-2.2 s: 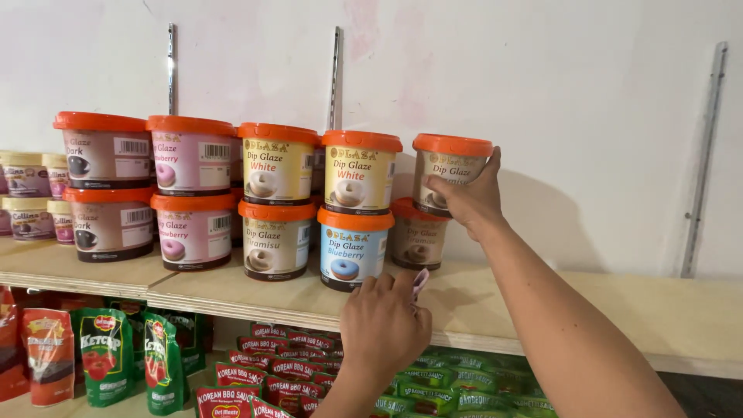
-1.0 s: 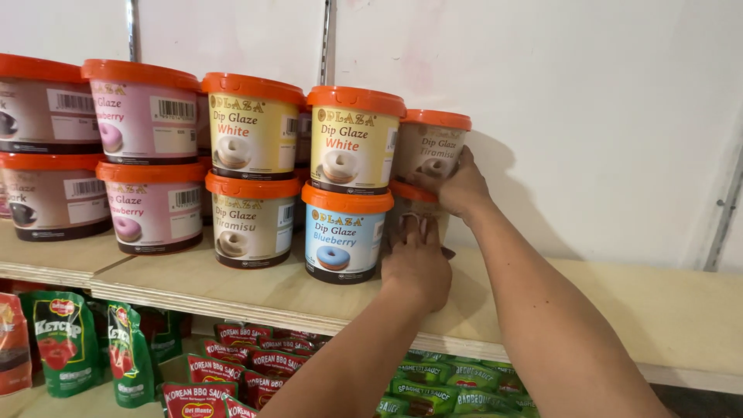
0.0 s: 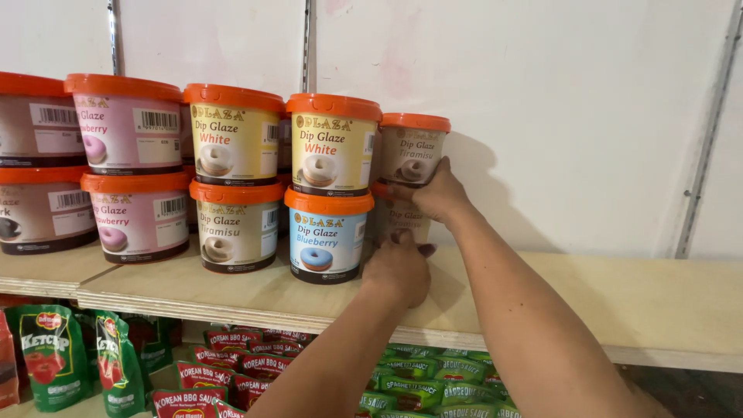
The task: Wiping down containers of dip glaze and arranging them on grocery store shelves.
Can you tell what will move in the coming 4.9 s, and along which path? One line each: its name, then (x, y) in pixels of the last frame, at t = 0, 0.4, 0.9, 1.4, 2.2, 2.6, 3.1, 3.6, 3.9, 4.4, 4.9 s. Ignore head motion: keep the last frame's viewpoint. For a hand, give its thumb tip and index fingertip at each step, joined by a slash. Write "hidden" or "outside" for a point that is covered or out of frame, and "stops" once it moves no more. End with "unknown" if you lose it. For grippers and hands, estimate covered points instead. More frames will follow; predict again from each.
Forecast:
tiramisu dip glaze tub: (412, 150) (415, 148) (417, 145) (414, 150) (409, 198) (409, 198) hidden hidden hidden hidden hidden
pink wiping cloth: (405, 239) (400, 238) (399, 236) (392, 240) (399, 264) outside outside outside outside outside outside
left hand: (417, 265)/(403, 239) (413, 268)/(407, 262) (414, 269)/(407, 254) (412, 271)/(409, 265) (410, 314)/(416, 306) outside outside outside outside outside outside
right hand: (387, 188)/(429, 167) (385, 201)/(428, 178) (388, 201)/(418, 186) (384, 201)/(435, 181) (408, 291)/(403, 267) outside outside outside outside outside outside

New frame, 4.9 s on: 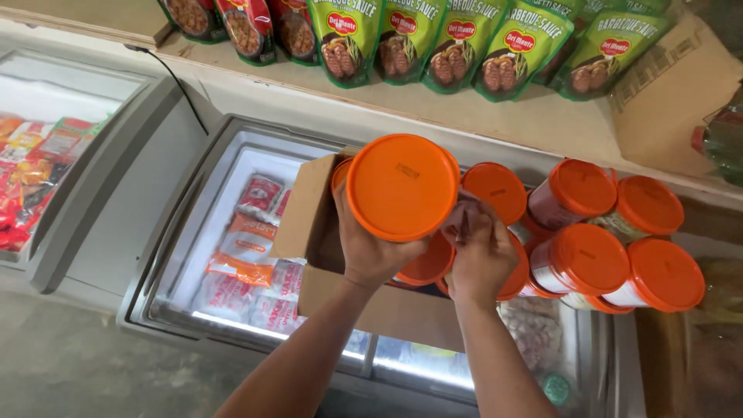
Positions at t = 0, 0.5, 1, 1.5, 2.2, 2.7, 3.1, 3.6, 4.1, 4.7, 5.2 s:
pink wiping cloth: (461, 217) (559, 186) (460, 194) (445, 190) (346, 236) (470, 224) (445, 219) (460, 197) (413, 203) (415, 166) (457, 189)
blueberry dip glaze tub: (402, 194) (435, 232) (428, 228) (423, 227) (437, 222) (428, 223) (426, 222) (429, 221) (428, 223) (430, 223) (435, 228)
left hand: (422, 228)/(371, 169) (449, 265)/(401, 201) (433, 269)/(398, 203) (438, 270)/(408, 203) (419, 239)/(407, 203) (442, 265)/(415, 203) (424, 254)/(409, 205) (420, 241)/(408, 205) (431, 261)/(403, 205) (428, 253)/(400, 200) (437, 268)/(406, 203)
right hand: (486, 218)/(481, 203) (619, 181)/(624, 159) (415, 224)/(458, 171) (435, 210)/(437, 190) (351, 278)/(352, 262) (453, 184)/(509, 130) (387, 250)/(460, 196) (410, 230)/(435, 199) (422, 287)/(413, 245) (417, 238)/(410, 177) (503, 245)/(483, 217)

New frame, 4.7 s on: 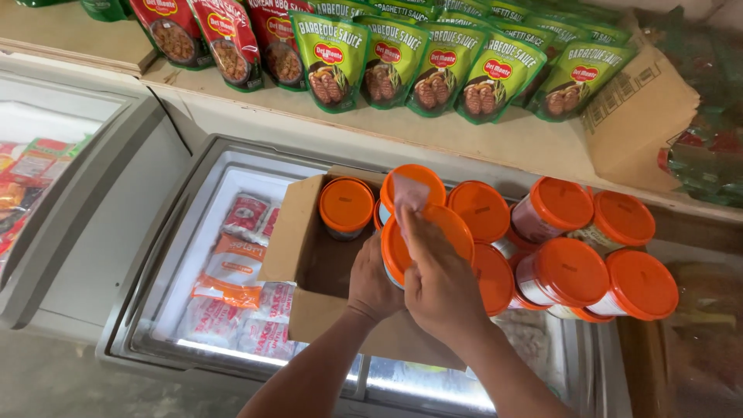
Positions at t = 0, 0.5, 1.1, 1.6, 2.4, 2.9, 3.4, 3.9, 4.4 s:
pink wiping cloth: (410, 195) (450, 216) (404, 221) (419, 243) (357, 218) (372, 245) (386, 271) (400, 297) (401, 305)
left hand: (423, 277)/(393, 226) (432, 291)/(400, 229) (419, 278)/(397, 223) (416, 237)/(416, 202) (336, 215)/(345, 189) (448, 173)/(422, 142) (441, 185)/(438, 186) (443, 178)/(435, 183) (452, 184)/(436, 181)
right hand: (415, 264)/(406, 206) (496, 268)/(476, 241) (425, 257)/(404, 226) (461, 235)/(477, 190) (455, 220)/(455, 198) (433, 205)/(445, 179) (470, 211)/(455, 187) (395, 336)/(401, 310) (376, 323)/(389, 292)

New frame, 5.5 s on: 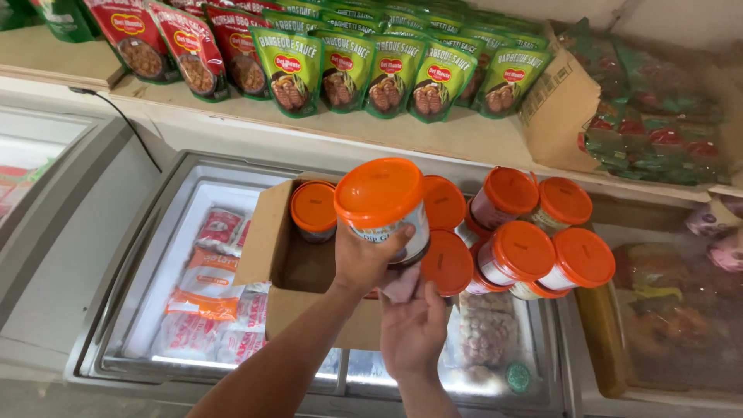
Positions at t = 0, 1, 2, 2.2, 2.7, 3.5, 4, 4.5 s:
pink wiping cloth: (401, 282) (416, 265) outside outside outside outside outside outside
blueberry dip glaze tub: (383, 211) (410, 191) outside outside outside outside outside outside
left hand: (415, 234)/(378, 191) (443, 230)/(382, 163) outside outside outside outside outside outside
right hand: (436, 280)/(413, 259) (449, 236)/(434, 242) outside outside outside outside outside outside

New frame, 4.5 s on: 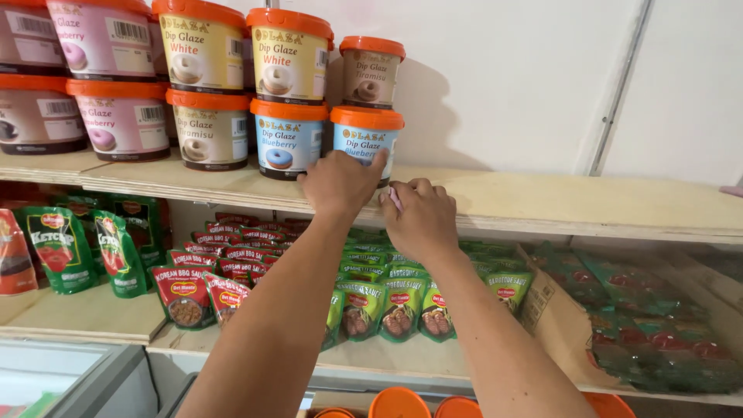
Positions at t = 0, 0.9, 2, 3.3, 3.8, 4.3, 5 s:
pink wiping cloth: (395, 199) outside hidden hidden outside outside outside
left hand: (391, 160)/(345, 171) outside outside outside outside outside outside
right hand: (386, 199)/(392, 190) outside outside outside outside outside outside

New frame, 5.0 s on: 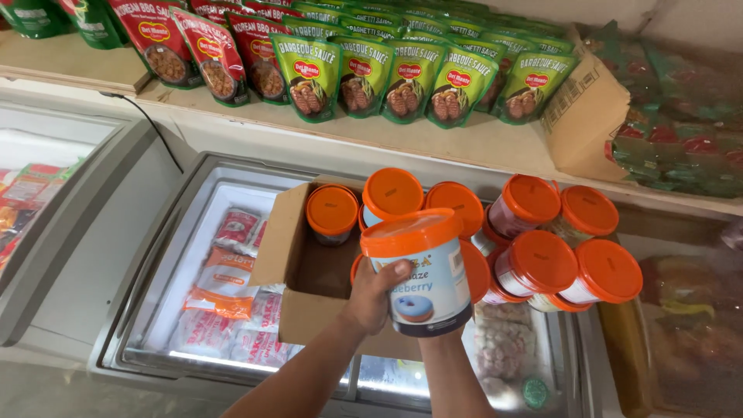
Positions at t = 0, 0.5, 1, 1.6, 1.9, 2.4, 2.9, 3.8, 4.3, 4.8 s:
pink wiping cloth: (408, 298) (405, 342) (414, 309) (429, 255) (439, 220) outside outside outside outside outside
blueberry dip glaze tub: (418, 273) (431, 227) (429, 242) (424, 247) (414, 165) outside outside outside outside outside
left hand: (404, 266)/(416, 242) (454, 259)/(410, 200) (429, 280)/(412, 214) (428, 274)/(427, 201) (424, 178)/(417, 117) outside outside outside outside outside
right hand: (436, 235)/(393, 227) (417, 265)/(387, 251) (427, 242)/(425, 211) (469, 251)/(449, 229) (368, 224)/(433, 150) outside outside outside outside outside

